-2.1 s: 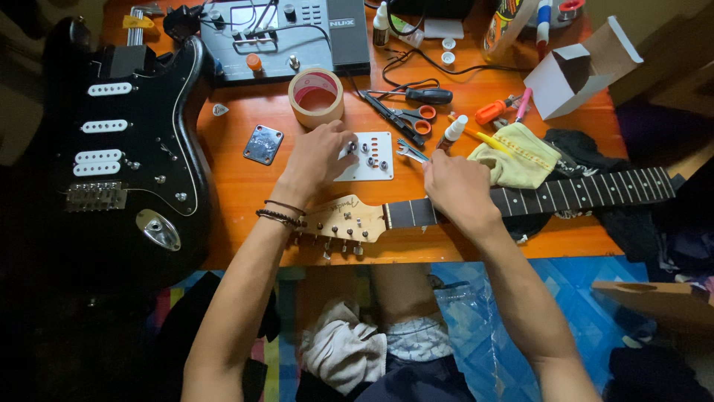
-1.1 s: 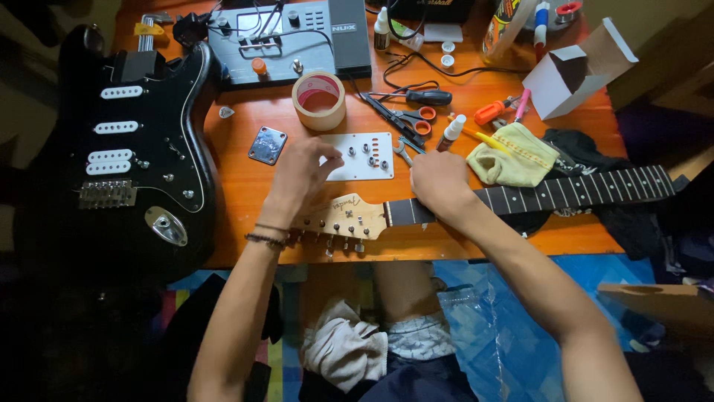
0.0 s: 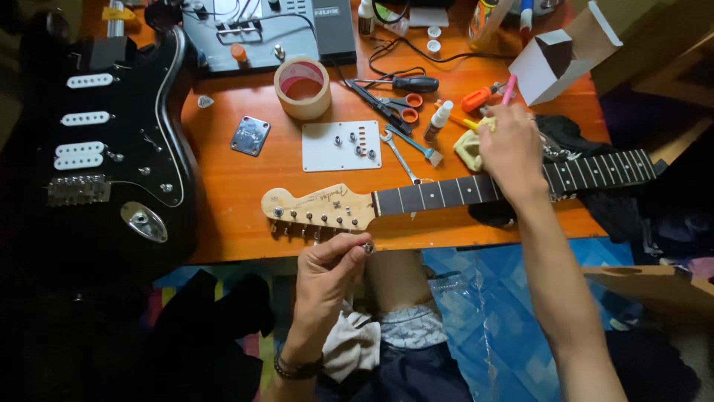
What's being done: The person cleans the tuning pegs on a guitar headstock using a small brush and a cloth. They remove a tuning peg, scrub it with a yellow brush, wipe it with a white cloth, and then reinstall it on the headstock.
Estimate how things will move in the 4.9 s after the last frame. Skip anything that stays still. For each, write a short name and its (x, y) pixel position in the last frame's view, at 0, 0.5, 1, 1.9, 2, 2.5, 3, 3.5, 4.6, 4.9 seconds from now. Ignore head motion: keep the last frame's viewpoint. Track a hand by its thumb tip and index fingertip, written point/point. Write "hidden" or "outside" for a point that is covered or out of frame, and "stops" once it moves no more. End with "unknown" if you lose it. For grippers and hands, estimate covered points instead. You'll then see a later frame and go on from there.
small chrome tuning peg bushing: (367, 247) (376, 259) (388, 273) (377, 274) (375, 273) (365, 283) (365, 273) (365, 264) (364, 289) (366, 293)
yellow and orange toothbrush: (473, 125) (486, 124) (438, 255) (422, 297) (424, 291) (398, 301) (388, 290) (399, 291) (406, 268) (406, 271)
left hand: (363, 251)/(367, 237) (373, 263)/(374, 252) (380, 277)/(391, 263) (373, 287)/(376, 284) (374, 283)/(375, 283) (359, 293)/(361, 292) (371, 289)/(363, 290) (356, 283)/(358, 282) (353, 288)/(357, 286) (363, 291)/(367, 285)
right hand: (482, 126)/(488, 112) (490, 128)/(492, 131) (399, 279)/(394, 267) (380, 283)/(384, 283) (378, 281)/(387, 279) (395, 305)/(387, 315) (387, 295)/(381, 302) (398, 296)/(392, 316) (407, 267)/(408, 265) (404, 271)/(403, 270)

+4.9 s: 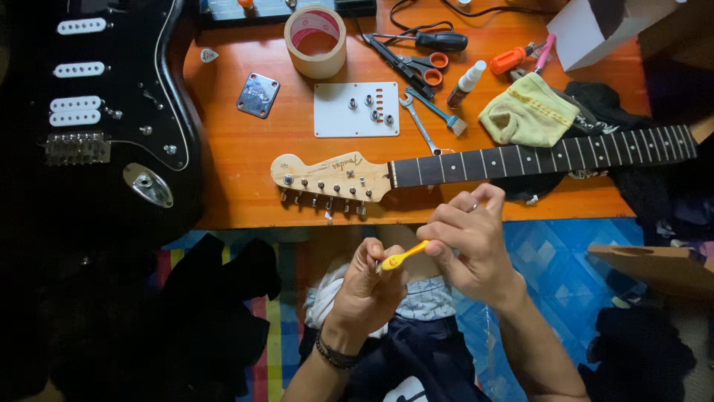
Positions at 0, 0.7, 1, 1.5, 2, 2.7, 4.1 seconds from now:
small chrome tuning peg bushing: (379, 266) (377, 270) (381, 267) (382, 269) (380, 264) (381, 257) (391, 276)
yellow and orange toothbrush: (425, 246) (416, 246) (420, 247) (422, 247) (420, 244) (428, 252) (432, 273)
left hand: (377, 264)/(381, 258) (387, 269)/(382, 263) (376, 265)/(382, 261) (382, 264)/(386, 261) (374, 258)/(379, 254) (374, 255)/(380, 250) (387, 275)/(388, 277)
right hand: (426, 246)/(421, 244) (416, 252)/(404, 257) (420, 249)/(407, 258) (421, 252)/(407, 261) (419, 251)/(407, 257) (425, 258)/(419, 249) (428, 279)/(419, 279)

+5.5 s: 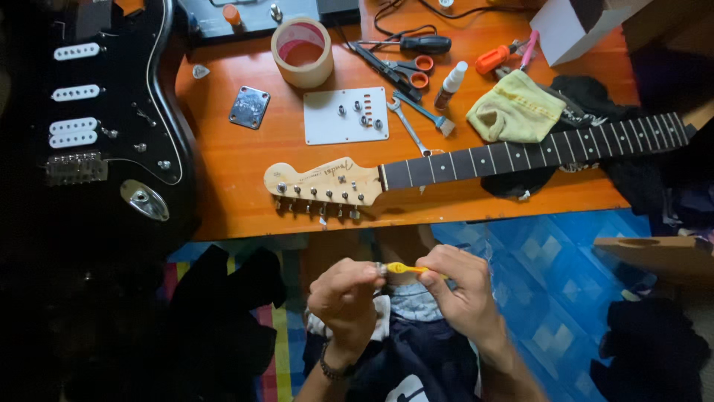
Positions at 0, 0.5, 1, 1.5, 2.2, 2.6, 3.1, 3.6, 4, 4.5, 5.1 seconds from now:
small chrome tuning peg bushing: (380, 271) (383, 275) (397, 271) (396, 267) (405, 273) (407, 275) (394, 271) (372, 271) (371, 265) (367, 269) (363, 270)
yellow and orange toothbrush: (426, 270) (428, 270) (428, 247) (416, 242) (423, 239) (424, 238) (428, 246) (421, 274) (410, 268) (416, 264) (408, 262)
left hand: (382, 269)/(377, 272) (381, 274)/(383, 285) (402, 277)/(394, 278) (398, 269)/(401, 275) (410, 284)/(408, 266) (398, 277)/(410, 271) (386, 279)/(392, 268) (353, 265)/(381, 276) (356, 258)/(378, 275) (355, 258)/(378, 279) (355, 260)/(378, 282)
right hand: (421, 275)/(414, 277) (424, 275)/(417, 281) (412, 271)/(410, 271) (407, 265)/(399, 271) (413, 280)/(404, 271) (414, 284)/(411, 276) (394, 279)/(405, 280) (417, 279)/(404, 270) (415, 268)/(403, 256) (423, 259)/(413, 251) (405, 263)/(400, 256)

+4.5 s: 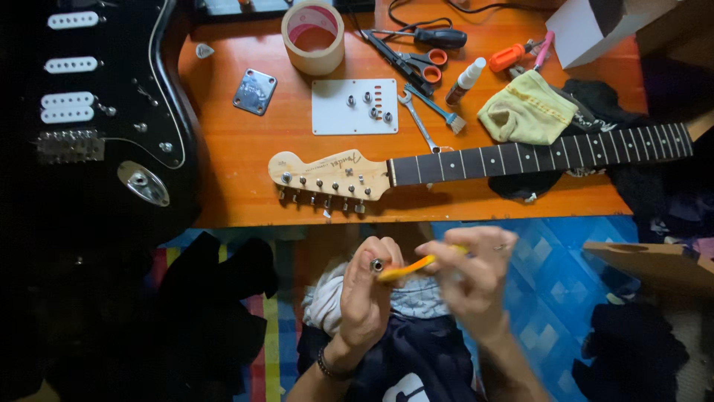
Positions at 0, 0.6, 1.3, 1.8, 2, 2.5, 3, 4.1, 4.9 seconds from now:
small chrome tuning peg bushing: (377, 265) (373, 265) (376, 272) (375, 270) (372, 269) (368, 262) (364, 257) (365, 268) (363, 266)
yellow and orange toothbrush: (425, 261) (419, 259) (419, 261) (419, 260) (419, 260) (422, 253) (416, 255) (401, 260) (416, 262)
left hand: (366, 253)/(387, 275) (366, 255)/(387, 278) (365, 260)/(386, 281) (364, 257)/(387, 276) (358, 257)/(379, 276) (353, 253)/(376, 271) (349, 250)/(372, 266) (355, 258)/(377, 271) (346, 260)/(373, 270)
right hand: (431, 256)/(423, 247) (416, 260)/(410, 252) (415, 261)/(409, 257) (412, 264)/(408, 259) (412, 262)/(407, 259) (416, 256)/(412, 252) (409, 261)/(405, 258) (398, 263)/(393, 259) (409, 264)/(404, 257)

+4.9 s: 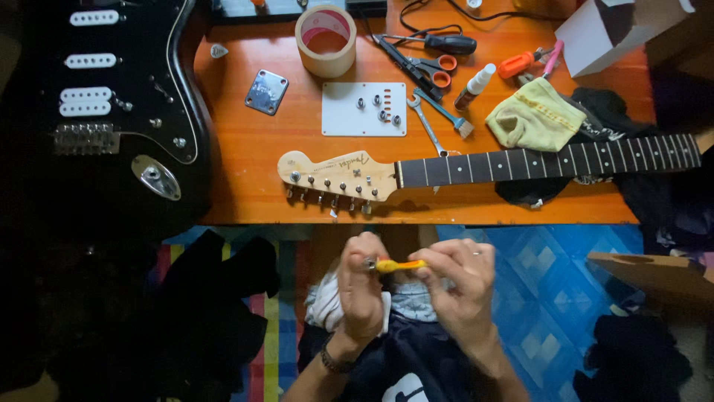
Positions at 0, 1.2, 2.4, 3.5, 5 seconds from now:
small chrome tuning peg bushing: (370, 265) (383, 255) (386, 262) stops
yellow and orange toothbrush: (423, 264) (409, 241) (414, 242) (409, 241) (426, 224)
left hand: (354, 259)/(380, 270) (375, 237)/(388, 265) (377, 247)/(390, 276) (377, 243)/(397, 269) (378, 254)/(396, 265)
right hand: (416, 265)/(411, 258) (410, 222)/(420, 234) (412, 221)/(431, 233) (406, 220)/(428, 237) (427, 199)/(440, 221)

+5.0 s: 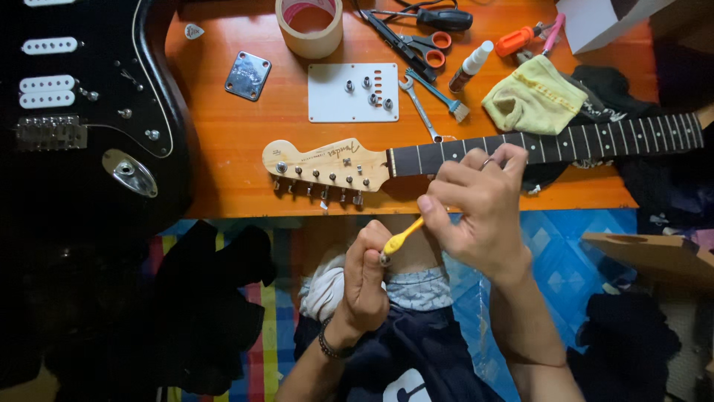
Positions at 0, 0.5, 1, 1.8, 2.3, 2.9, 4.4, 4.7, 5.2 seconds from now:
yellow and orange toothbrush: (422, 220) (417, 227) (405, 242) (425, 219) (417, 236) (428, 223) (419, 246) (435, 230) (437, 231)
right hand: (422, 194)/(436, 215) (424, 201)/(438, 218) (405, 216)/(424, 231) (427, 192)/(438, 208) (427, 207)/(440, 220) (427, 200)/(442, 216) (419, 227)/(434, 235) (443, 205)/(449, 218) (446, 208)/(454, 217)

